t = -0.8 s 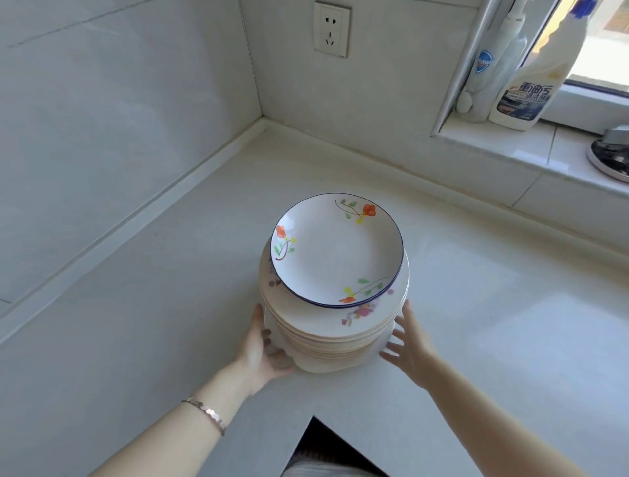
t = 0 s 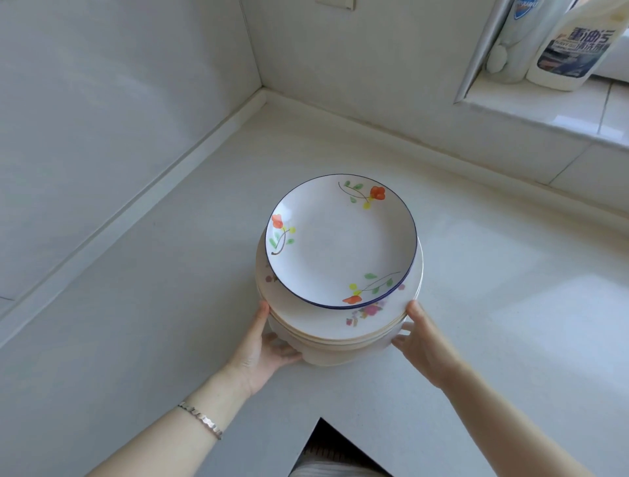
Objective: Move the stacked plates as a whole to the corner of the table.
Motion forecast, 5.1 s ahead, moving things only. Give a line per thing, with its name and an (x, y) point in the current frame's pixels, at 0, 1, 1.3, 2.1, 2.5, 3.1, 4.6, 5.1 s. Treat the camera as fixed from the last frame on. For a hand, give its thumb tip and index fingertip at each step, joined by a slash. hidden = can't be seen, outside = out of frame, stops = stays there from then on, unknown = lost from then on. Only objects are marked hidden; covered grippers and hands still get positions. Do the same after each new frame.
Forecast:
stack of floral plates: (340, 267) (287, 130) (285, 119) (292, 126) (287, 124) (285, 122) (280, 113) (283, 116)
left hand: (272, 304)/(292, 302) (236, 130)/(254, 155) (235, 115)/(245, 149) (265, 184)/(269, 181) (276, 185)/(278, 183) (285, 181)/(287, 182) (226, 72)/(237, 68) (229, 75)/(226, 63)
right hand: (405, 310)/(379, 290) (324, 129)/(308, 134) (321, 112)/(308, 122) (328, 170)/(328, 173) (332, 158)/(333, 159) (324, 160)/(327, 162) (302, 72)/(302, 71) (311, 79)/(311, 79)

